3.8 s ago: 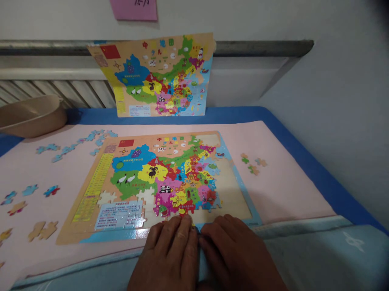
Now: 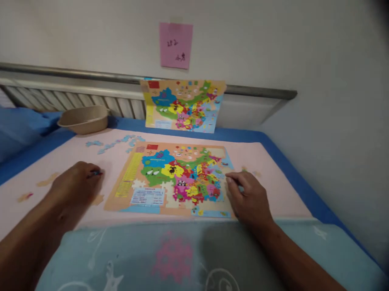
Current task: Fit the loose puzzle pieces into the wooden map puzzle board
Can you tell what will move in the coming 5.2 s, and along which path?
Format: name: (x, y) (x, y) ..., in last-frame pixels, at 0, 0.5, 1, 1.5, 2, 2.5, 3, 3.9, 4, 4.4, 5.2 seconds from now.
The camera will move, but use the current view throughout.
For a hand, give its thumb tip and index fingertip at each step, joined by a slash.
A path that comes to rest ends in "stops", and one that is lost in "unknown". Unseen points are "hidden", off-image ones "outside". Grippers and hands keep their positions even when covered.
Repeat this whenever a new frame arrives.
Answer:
red and blue puzzle piece: (95, 173) (173, 213) (198, 214) (198, 215) (197, 222) (198, 226) (199, 227) (200, 220) (199, 219) (198, 216) (209, 204)
left hand: (103, 173)/(102, 179) (173, 209)/(168, 207) (199, 215)/(193, 215) (199, 214)/(190, 218) (200, 214)/(190, 226) (199, 219)/(192, 228) (200, 219)/(194, 227) (201, 217)/(194, 223) (200, 216)/(193, 222) (200, 213)/(194, 222) (200, 229)/(199, 236)
right hand: (231, 179)/(226, 178) (219, 202)/(212, 200) (204, 223)/(202, 219) (209, 220)/(204, 218) (206, 230)/(203, 228) (205, 222)/(201, 226) (207, 225)/(205, 228) (209, 220)/(205, 222) (208, 223)/(205, 223) (206, 224)/(206, 219) (211, 207)/(209, 205)

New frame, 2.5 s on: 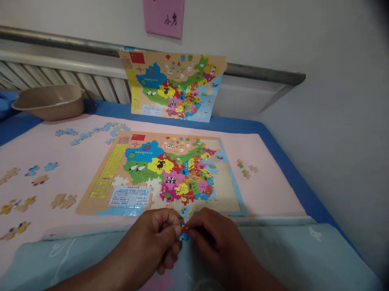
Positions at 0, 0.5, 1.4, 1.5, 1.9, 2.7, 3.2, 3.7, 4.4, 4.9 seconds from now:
red and blue puzzle piece: (184, 233) (184, 234) (186, 228) (186, 226) (185, 222) (198, 204) stops
left hand: (184, 226)/(177, 236) (186, 227)/(180, 234) (186, 227)/(179, 230) (186, 225)/(178, 230) (186, 221)/(180, 229) (186, 239)/(183, 246) (187, 239)/(184, 245) (186, 242)/(183, 248) (185, 243)/(184, 250) (187, 245)/(187, 250)
right hand: (192, 229)/(187, 234) (194, 231)/(191, 236) (196, 228)/(191, 230) (195, 230)/(192, 230) (193, 230)/(193, 226) (200, 208)/(198, 205) (199, 209)/(196, 203) (197, 218)/(192, 209) (198, 217)/(191, 212) (199, 218)/(192, 214)

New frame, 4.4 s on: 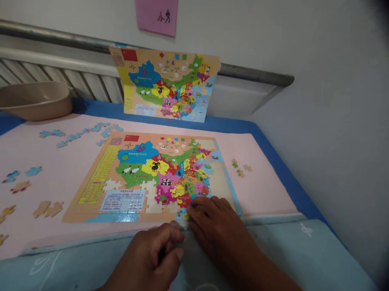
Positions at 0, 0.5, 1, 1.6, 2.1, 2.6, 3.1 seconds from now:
left hand: (181, 248)/(180, 255) (184, 250)/(183, 255) (178, 231)/(187, 220) (176, 229)/(188, 214) (178, 227)/(188, 218) (182, 224)/(188, 220) (181, 225)/(186, 223)
right hand: (194, 220)/(187, 214) (195, 221)/(189, 217) (195, 221)/(188, 215) (203, 206)/(195, 201) (198, 209)/(193, 204) (194, 215)/(192, 211) (195, 214)/(191, 211)

